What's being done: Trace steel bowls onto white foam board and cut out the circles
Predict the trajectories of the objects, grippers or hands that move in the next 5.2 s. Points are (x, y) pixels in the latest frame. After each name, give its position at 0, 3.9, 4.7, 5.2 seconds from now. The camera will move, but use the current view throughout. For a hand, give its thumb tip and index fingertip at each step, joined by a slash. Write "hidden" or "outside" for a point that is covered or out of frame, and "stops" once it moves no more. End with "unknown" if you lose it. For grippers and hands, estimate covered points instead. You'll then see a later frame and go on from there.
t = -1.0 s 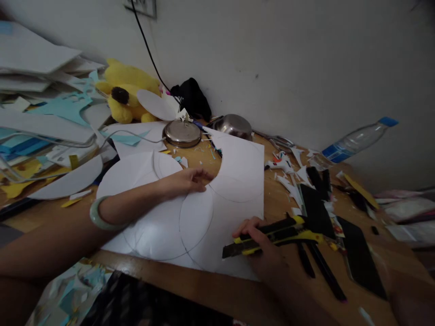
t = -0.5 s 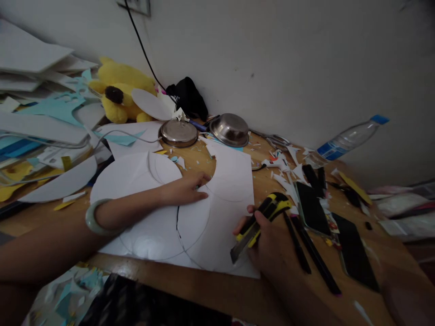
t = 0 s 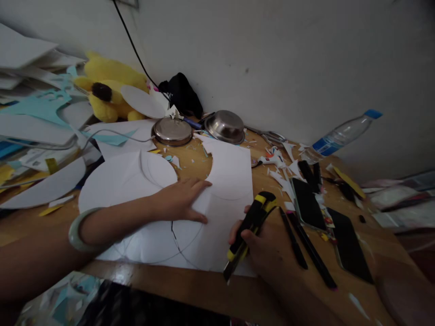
yellow and black utility knife: (250, 228) (270, 270) (276, 172) (284, 181)
white foam board with traced circles: (209, 216) (210, 216) (206, 206) (215, 209)
left hand: (206, 219)/(210, 185) (208, 207)/(205, 184) (204, 190)/(205, 170) (253, 236)/(251, 213)
right hand: (242, 228)/(244, 215) (231, 269)/(253, 256) (267, 170)/(274, 162) (284, 168)/(284, 171)

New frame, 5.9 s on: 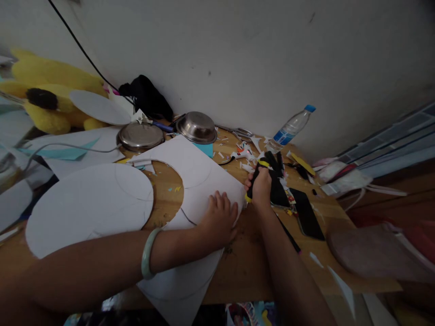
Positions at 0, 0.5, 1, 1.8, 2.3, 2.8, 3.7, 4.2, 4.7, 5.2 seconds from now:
yellow and black utility knife: (256, 181) (255, 181) (252, 178) (250, 172) (250, 170) (262, 167) (249, 169) (246, 169) (245, 165) (245, 175)
left hand: (239, 228)/(235, 204) (237, 232)/(237, 206) (236, 232)/(237, 206) (239, 233)/(238, 206) (238, 231)/(242, 203) (238, 231)/(241, 203) (238, 231)/(242, 203) (237, 231)/(242, 203) (238, 230)/(241, 202) (233, 237)/(240, 209)
right hand: (258, 165)/(255, 169) (257, 166)/(255, 170) (255, 163)/(251, 167) (253, 159)/(248, 160) (253, 155)/(246, 159) (267, 152)/(259, 156) (251, 155)/(246, 158) (247, 152)/(243, 157) (247, 152)/(241, 155) (247, 160)/(242, 164)

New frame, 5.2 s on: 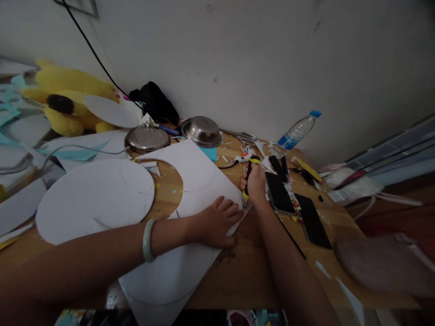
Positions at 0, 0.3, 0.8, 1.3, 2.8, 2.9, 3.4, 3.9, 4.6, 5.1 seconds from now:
yellow and black utility knife: (249, 178) (245, 177) (242, 169) (247, 148) (239, 194) (239, 194) (246, 173) (230, 171) (224, 163) (236, 152)
white foam board with traced circles: (194, 214) (194, 213) (194, 212) (194, 211) (185, 207) (185, 207) (185, 202) stops
left hand: (235, 241)/(243, 213) (235, 241)/(244, 214) (235, 241)/(243, 214) (232, 244)/(241, 217) (215, 245)/(230, 224) (215, 245)/(230, 224) (213, 240)/(226, 213) (212, 240)/(226, 213) (210, 241)/(227, 216) (209, 242)/(227, 220)
right hand: (251, 164)/(246, 167) (247, 162)/(242, 166) (242, 151)/(237, 157) (247, 134)/(242, 139) (236, 205)/(237, 194) (238, 203)/(239, 195) (235, 164)/(239, 165) (220, 162)/(225, 162) (216, 154)/(220, 157) (226, 147)/(229, 150)

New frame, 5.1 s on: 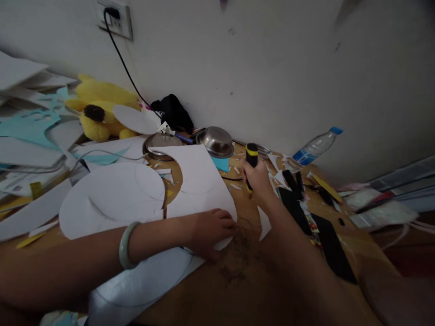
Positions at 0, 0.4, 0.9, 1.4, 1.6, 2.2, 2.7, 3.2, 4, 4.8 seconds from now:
yellow and black utility knife: (251, 166) (236, 185) (257, 205) (249, 198) (246, 196) (244, 191) (241, 185) (250, 196) (243, 191) (245, 188)
white foam board with traced circles: (196, 210) (193, 214) (197, 221) (199, 222) (199, 222) (200, 225) (200, 223) (203, 225) (204, 229) (205, 230)
left hand: (220, 258)/(239, 236) (219, 266)/(233, 255) (217, 274)/(228, 253) (227, 256)/(229, 250) (228, 258)/(235, 240) (224, 255)/(234, 243) (224, 256)/(235, 244) (226, 268)/(228, 254) (228, 269)/(235, 247) (229, 270)/(236, 248)
right hand: (240, 160)/(243, 162) (222, 181)/(229, 181) (244, 195)/(250, 202) unknown

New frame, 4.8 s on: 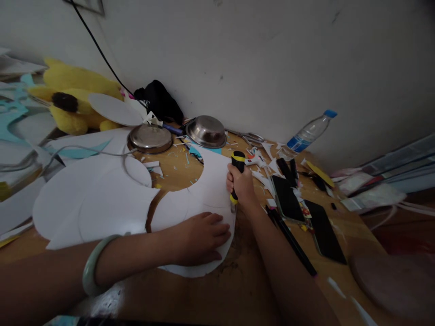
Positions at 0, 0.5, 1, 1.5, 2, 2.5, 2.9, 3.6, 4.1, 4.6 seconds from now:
yellow and black utility knife: (236, 177) (242, 190) (232, 185) (228, 185) (227, 183) (222, 179) (242, 192) (228, 187) (220, 185) (230, 195)
white foam board with traced circles: (195, 223) (195, 234) (196, 234) (196, 236) (195, 235) (196, 235) (197, 253) (198, 254) (196, 255) (202, 261)
left hand: (220, 260)/(228, 239) (221, 267)/(229, 247) (219, 269)/(230, 248) (220, 268)/(229, 247) (219, 268)/(228, 248) (220, 268)/(229, 249) (220, 265)/(229, 246) (218, 266)/(230, 249) (219, 267)/(231, 248) (223, 271)/(233, 255)
right hand: (227, 164)/(233, 170) (231, 176)/(238, 183) (221, 172)/(229, 178) (217, 172)/(223, 178) (215, 171)/(222, 177) (209, 166)/(216, 170) (234, 175)/(240, 183) (216, 176)/(223, 182) (207, 175)/(213, 177) (217, 184)/(223, 186)

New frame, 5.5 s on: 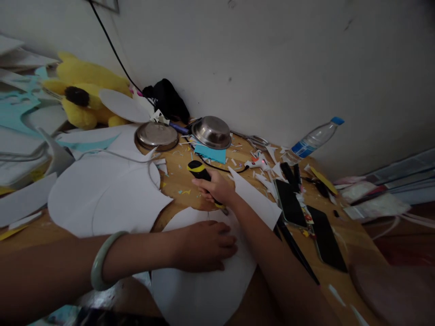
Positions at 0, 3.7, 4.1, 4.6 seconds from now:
yellow and black utility knife: (206, 183) (250, 209) (248, 207) (246, 208)
white foam board with traced circles: (203, 263) hidden hidden (197, 243)
right hand: (193, 180)/(200, 181) (256, 159)/(252, 159) (252, 206)/(249, 207) (243, 221)/(242, 198)

